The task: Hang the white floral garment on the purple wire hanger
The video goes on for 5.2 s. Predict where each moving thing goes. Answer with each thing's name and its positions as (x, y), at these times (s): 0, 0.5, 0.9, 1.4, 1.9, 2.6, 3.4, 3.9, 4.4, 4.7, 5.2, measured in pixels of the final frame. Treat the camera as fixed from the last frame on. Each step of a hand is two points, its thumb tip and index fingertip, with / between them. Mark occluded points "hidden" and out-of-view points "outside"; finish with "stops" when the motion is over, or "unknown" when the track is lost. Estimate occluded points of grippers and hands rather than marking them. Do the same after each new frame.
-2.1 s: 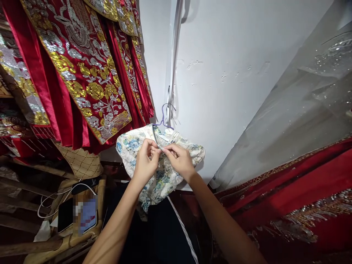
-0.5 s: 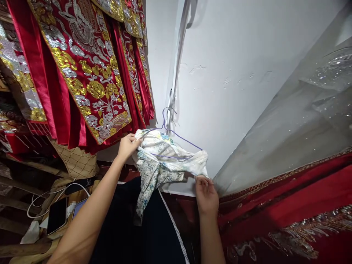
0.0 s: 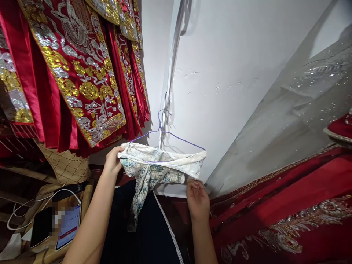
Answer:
white floral garment: (157, 169) (138, 186) (124, 195) (145, 209) (156, 186) (145, 184) (163, 172) (170, 166) (165, 162) (160, 159) (86, 220)
purple wire hanger: (163, 142) (163, 142) (163, 142) (163, 142) (163, 142) (163, 142) (173, 140) (173, 136) (161, 132) (152, 129) (113, 176)
left hand: (124, 149)/(122, 149) (127, 173)/(127, 172) (102, 185)/(116, 170) (129, 206)/(131, 185) (140, 193)/(131, 201) (112, 165)/(119, 164) (139, 143)/(144, 144) (135, 136)/(135, 138) unknown
right hand: (199, 183)/(204, 184) (159, 188)/(159, 192) (157, 188)/(144, 187) (156, 202)/(156, 184) (179, 158)/(177, 152) (178, 166)/(177, 167) (204, 157)/(206, 141) (208, 143)/(203, 148) unknown

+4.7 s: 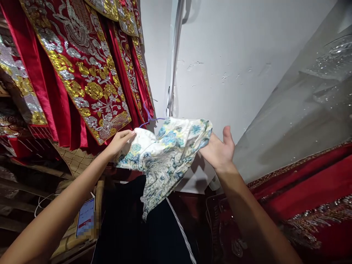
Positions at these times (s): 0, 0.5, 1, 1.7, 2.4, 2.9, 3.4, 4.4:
white floral garment: (165, 154) (98, 211) (159, 162) (150, 161) (147, 164) (153, 159) (154, 157) (158, 156)
purple wire hanger: (155, 123) (119, 170) (180, 136) (165, 130) stops
left hand: (136, 134)/(136, 139) (146, 130)/(150, 149) (132, 156)/(147, 162) (152, 188)/(149, 178) (134, 186)/(127, 182) (156, 200)/(155, 204) (156, 197)/(156, 202) unknown
right hand: (231, 127)/(196, 128) (166, 173)/(161, 146) (202, 158)/(205, 138) (169, 181)/(164, 188) (169, 185)/(171, 196) (158, 187)/(159, 198) (179, 138)/(177, 144) (159, 170)/(158, 178)

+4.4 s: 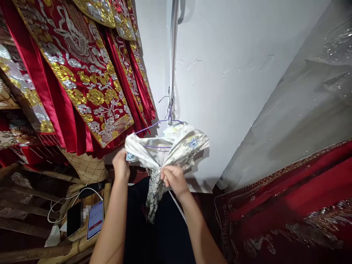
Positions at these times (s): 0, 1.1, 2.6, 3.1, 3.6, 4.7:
white floral garment: (162, 158) (175, 205) (171, 168) (184, 163) (174, 160) (160, 204)
purple wire hanger: (164, 133) (164, 133) (179, 130) (177, 127) (174, 125) (156, 158)
right hand: (164, 171)/(164, 180) (176, 196)/(170, 182) (206, 148)/(217, 132) unknown

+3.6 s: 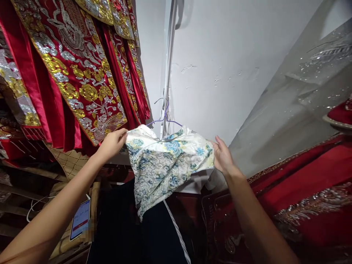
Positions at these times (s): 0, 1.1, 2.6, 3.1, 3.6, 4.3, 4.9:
white floral garment: (164, 160) (147, 201) (157, 156) (159, 161) (157, 159) (149, 170) (149, 167)
purple wire hanger: (167, 126) (145, 157) (152, 129) (160, 137) stops
left hand: (130, 135)/(133, 134) (155, 166)/(161, 159) (157, 166)/(157, 168) (158, 176)/(161, 182) (164, 180)/(163, 178) (161, 146)/(159, 141) (150, 149)/(150, 133)
right hand: (207, 137)/(199, 144) (161, 248)/(158, 233) (185, 129)/(181, 133) (194, 139)/(192, 142) (154, 186)/(156, 188) (166, 167)/(165, 163) (153, 146)/(152, 148)

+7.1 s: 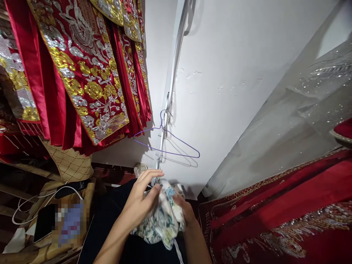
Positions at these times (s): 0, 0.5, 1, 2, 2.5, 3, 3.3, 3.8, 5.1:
white floral garment: (162, 216) (151, 185) (143, 185) (157, 178) (164, 171) (154, 170) (158, 167) (131, 200) (150, 192)
purple wire hanger: (164, 141) (164, 141) (164, 141) (168, 144) (164, 136) (162, 135) (159, 132) (121, 159) (154, 165)
left hand: (159, 185)/(165, 180) (128, 182)/(121, 187) (112, 167)/(116, 168) (137, 142)/(142, 138) (131, 138)/(132, 137) (121, 153)/(120, 153) (132, 170)/(129, 168) (134, 153)/(134, 144) (145, 155)/(144, 144)
right hand: (172, 194)/(162, 194) (175, 157)/(171, 148) (172, 172)/(172, 172) (198, 166)/(205, 144) (208, 149)/(202, 153) (198, 154)/(186, 152) (200, 140)/(190, 139) (134, 255)/(116, 219) (194, 168)/(188, 172)

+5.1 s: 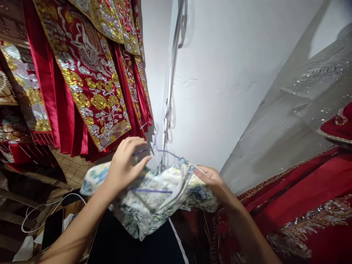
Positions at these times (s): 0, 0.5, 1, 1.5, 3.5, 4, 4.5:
white floral garment: (154, 194) (162, 175) (160, 174) (157, 171) (150, 173) stops
purple wire hanger: (157, 169) (164, 149) stops
left hand: (148, 159)/(146, 149) (158, 178)/(155, 178) (157, 178)/(152, 181) (159, 200)/(153, 202) (67, 222)/(44, 225) (68, 223)/(48, 223) unknown
right hand: (195, 169)/(190, 174) (197, 157)/(189, 157) (199, 162)/(191, 160) (164, 208)/(165, 209) (162, 199)/(162, 209) (163, 199)/(164, 209) (161, 200)/(160, 209)

